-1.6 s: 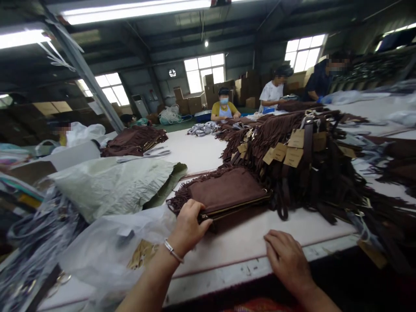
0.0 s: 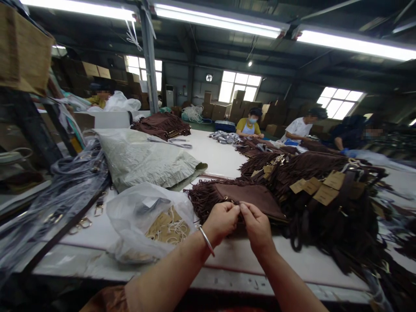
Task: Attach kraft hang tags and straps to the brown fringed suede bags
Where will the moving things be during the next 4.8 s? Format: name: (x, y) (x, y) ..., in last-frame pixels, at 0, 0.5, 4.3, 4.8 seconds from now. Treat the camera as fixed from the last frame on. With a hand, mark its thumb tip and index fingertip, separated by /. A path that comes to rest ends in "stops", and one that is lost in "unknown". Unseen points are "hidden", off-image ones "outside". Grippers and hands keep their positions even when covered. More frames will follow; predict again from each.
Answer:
brown fringed suede bag: (240, 199) (248, 208) (253, 215) (253, 215)
kraft hang tag with string: hidden hidden (175, 221) (215, 242)
left hand: (242, 209)/(237, 216) (236, 225)/(233, 239) (181, 206)/(178, 215) (246, 277)/(241, 283)
right hand: (241, 205)/(237, 205) (256, 248)/(257, 264) unknown

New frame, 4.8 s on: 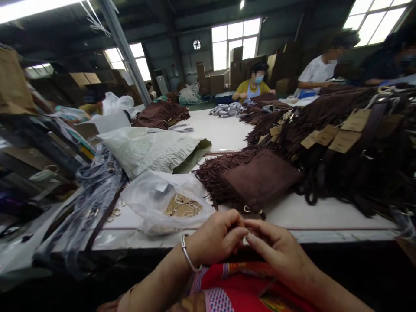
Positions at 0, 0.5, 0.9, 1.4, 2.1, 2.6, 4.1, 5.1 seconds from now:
kraft hang tag with string: (216, 208) (253, 218) (251, 220) (248, 221) (246, 220) (255, 223) (260, 227) (243, 255)
left hand: (246, 232)/(243, 237) (243, 214)/(247, 215) (245, 210)/(249, 209) (244, 212)/(250, 210) (229, 215)/(233, 220) (245, 217)/(241, 221) (243, 226)/(247, 228) (248, 252)/(241, 268)
right hand: (245, 236)/(236, 227) (260, 209)/(256, 211) (252, 205)/(251, 208) (247, 209)/(250, 213) (254, 223)/(252, 216) (254, 229)/(248, 227) (260, 226)/(254, 224) (268, 216)/(266, 205)

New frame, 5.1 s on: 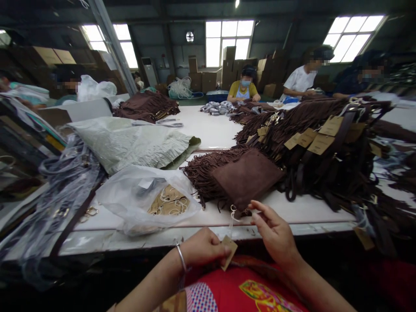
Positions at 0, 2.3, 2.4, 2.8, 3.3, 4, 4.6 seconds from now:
kraft hang tag with string: (228, 251) hidden (226, 225) stops
brown strap with metal clasp: hidden (195, 144) (216, 159) (276, 222) (247, 214) (241, 213) (227, 199)
left hand: (233, 248)/(225, 264) (191, 137)/(196, 134) (210, 162)/(219, 151) (275, 257)/(268, 249) (241, 199)/(238, 214) (222, 199)/(223, 209) (226, 202)/(230, 212)

